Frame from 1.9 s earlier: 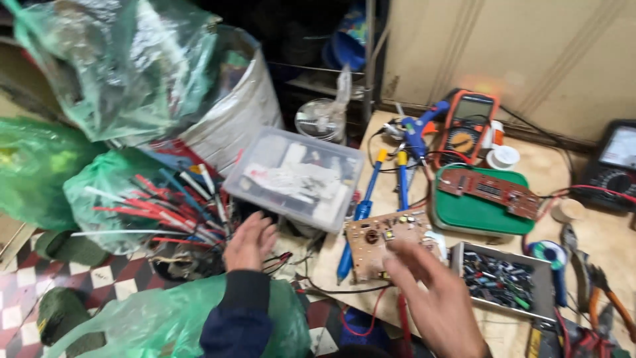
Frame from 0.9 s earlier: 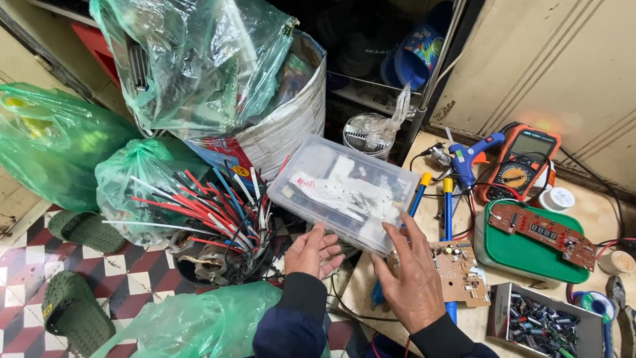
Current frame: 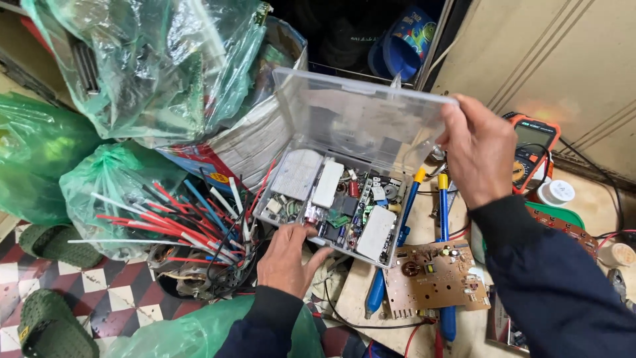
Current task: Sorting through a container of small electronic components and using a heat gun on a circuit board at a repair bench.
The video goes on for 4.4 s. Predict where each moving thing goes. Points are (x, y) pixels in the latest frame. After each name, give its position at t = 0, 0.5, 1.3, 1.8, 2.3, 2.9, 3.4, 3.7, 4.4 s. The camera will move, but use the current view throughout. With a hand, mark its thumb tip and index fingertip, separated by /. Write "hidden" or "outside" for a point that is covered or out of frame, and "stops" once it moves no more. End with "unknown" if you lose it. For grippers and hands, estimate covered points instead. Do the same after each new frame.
flat white rounded plastic piece: (376, 233) (376, 233) (376, 233) (376, 233) (376, 233) (381, 231) (364, 211) (335, 197) (341, 197)
left hand: (331, 249)/(311, 239) (335, 259)/(314, 246) (356, 210)/(366, 182) (359, 204)/(357, 182) (330, 200)/(332, 190) (390, 246)/(357, 245) (361, 214)/(349, 211) (333, 196)/(307, 200) (368, 242)/(362, 220)
right hand: (452, 105)/(435, 111) (443, 117)/(427, 124) (441, 137)/(436, 114) (435, 144)/(430, 123) (434, 157)/(428, 136) (435, 155)/(425, 139) (434, 154)/(425, 139) (436, 153)/(427, 133) (438, 144)/(427, 133)

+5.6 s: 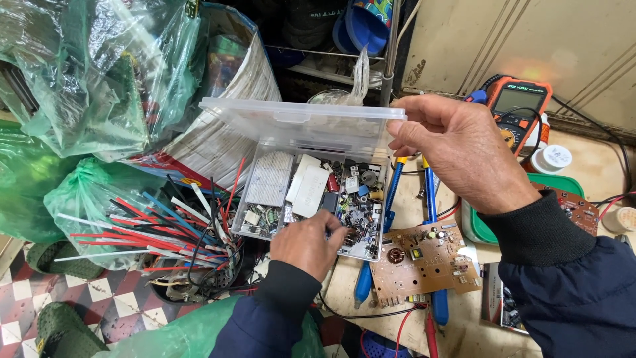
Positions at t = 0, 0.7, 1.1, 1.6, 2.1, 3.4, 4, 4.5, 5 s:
clear plastic component box with hinged lid: (311, 186) (309, 185) (309, 183) (310, 182) (304, 199) (301, 213) (304, 208) stops
flat white rounded plastic piece: (310, 191) (310, 191) (310, 191) (310, 191) (310, 191) (310, 191) (324, 198) (327, 197) hidden
left hand: (347, 228)/(333, 234) (336, 208)/(345, 177) (336, 209)/(337, 199) (349, 237)/(355, 203) (252, 250)/(280, 243) (245, 234)/(249, 244) (336, 214)/(307, 186) (338, 211)/(315, 199) (267, 253)/(275, 246)
right hand: (394, 125)/(385, 113) (391, 124)/(384, 116) (390, 123)/(382, 117) (391, 123)/(381, 113) (400, 262)/(364, 216) (377, 204)/(376, 168) (375, 180)/(374, 153) (375, 180)/(373, 153) (373, 264)/(363, 231)

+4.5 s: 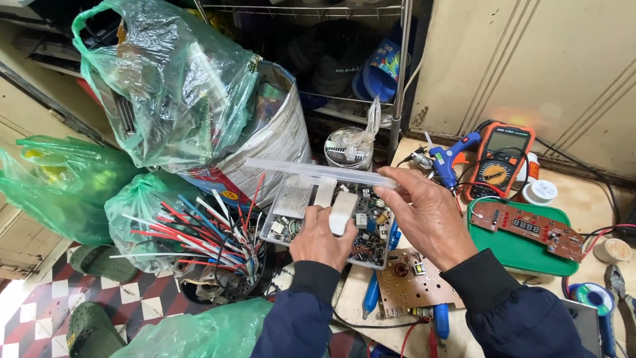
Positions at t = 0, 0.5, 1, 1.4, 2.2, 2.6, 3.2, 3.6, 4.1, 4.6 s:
left hand: (350, 223)/(331, 213) (289, 255)/(295, 253) (303, 229)/(306, 244) (291, 227)/(298, 245) outside/(608, 337) outside outside outside outside outside
right hand: (380, 190)/(380, 171) (379, 266)/(371, 240) (363, 269)/(363, 240) (354, 265)/(354, 237) outside outside outside outside outside outside

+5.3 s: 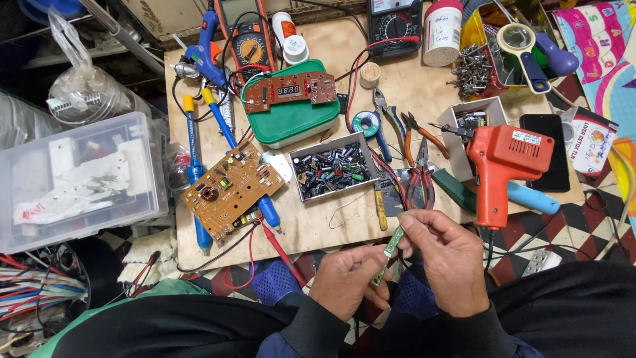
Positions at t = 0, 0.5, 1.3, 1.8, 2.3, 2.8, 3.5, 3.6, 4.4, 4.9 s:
narrow green circuit board: (388, 255) (388, 255) (378, 253) (375, 253) (375, 251) (378, 246) (378, 243) (379, 244) (377, 253) (382, 238)
left hand: (384, 255)/(389, 247) (385, 256)/(391, 251) (380, 247)/(381, 240) (378, 245)/(381, 233) (378, 247)/(380, 230) (378, 248)/(382, 230) (376, 246)/(380, 236) (376, 247)/(381, 236) (377, 246)/(383, 234) (380, 245)/(381, 229)
right hand: (402, 219)/(397, 220) (402, 220)/(398, 220) (396, 228)/(384, 229) (392, 235)/(380, 227) (391, 237)/(382, 226) (394, 236)/(385, 228) (391, 238)/(381, 229) (391, 238)/(383, 231) (395, 238)/(384, 227) (399, 236)/(389, 220)

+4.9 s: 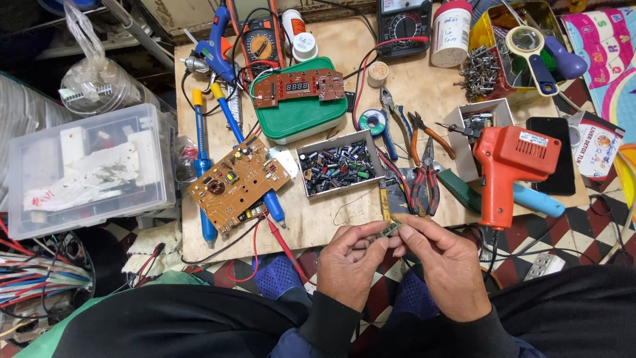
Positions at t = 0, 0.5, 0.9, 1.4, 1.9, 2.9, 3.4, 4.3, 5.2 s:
narrow green circuit board: (387, 234) (387, 234) (389, 236) (383, 243) (373, 238) (338, 228) (340, 231) (342, 230) (346, 230)
orange soldering gun: (514, 160) (514, 160) (514, 160) (514, 160) (524, 161) (425, 258) stops
left hand: (384, 240)/(386, 224) (389, 240)/(390, 225) (393, 242)/(394, 224) (386, 230)/(388, 209) (377, 222)/(379, 206) (336, 216)/(335, 201) (339, 219)/(337, 205) stops
right hand: (403, 231)/(393, 216) (405, 231)/(396, 216) (405, 232)/(395, 216) (553, 192)/(569, 195) (498, 170)/(489, 189) (398, 267)/(402, 274) (396, 267)/(403, 259) (399, 269)/(420, 248) (396, 270)/(405, 273)

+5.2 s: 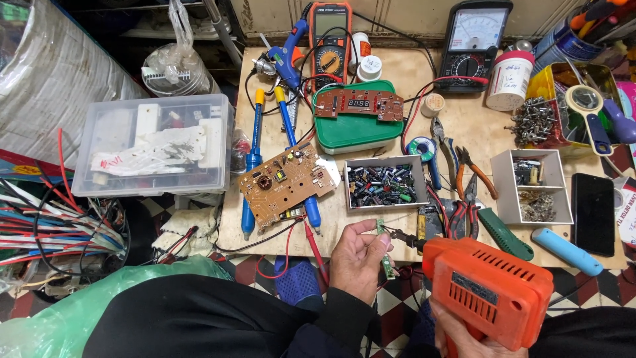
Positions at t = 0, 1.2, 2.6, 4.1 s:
orange soldering gun: (485, 289) (508, 296) (491, 298) (521, 294)
left hand: (385, 237)/(378, 227) (388, 241)/(379, 229) (388, 239)/(381, 229) (397, 247)/(383, 241)
right hand: (434, 297)/(442, 302) (443, 292)/(443, 315) (437, 301)/(440, 329) (457, 293)/(447, 299)

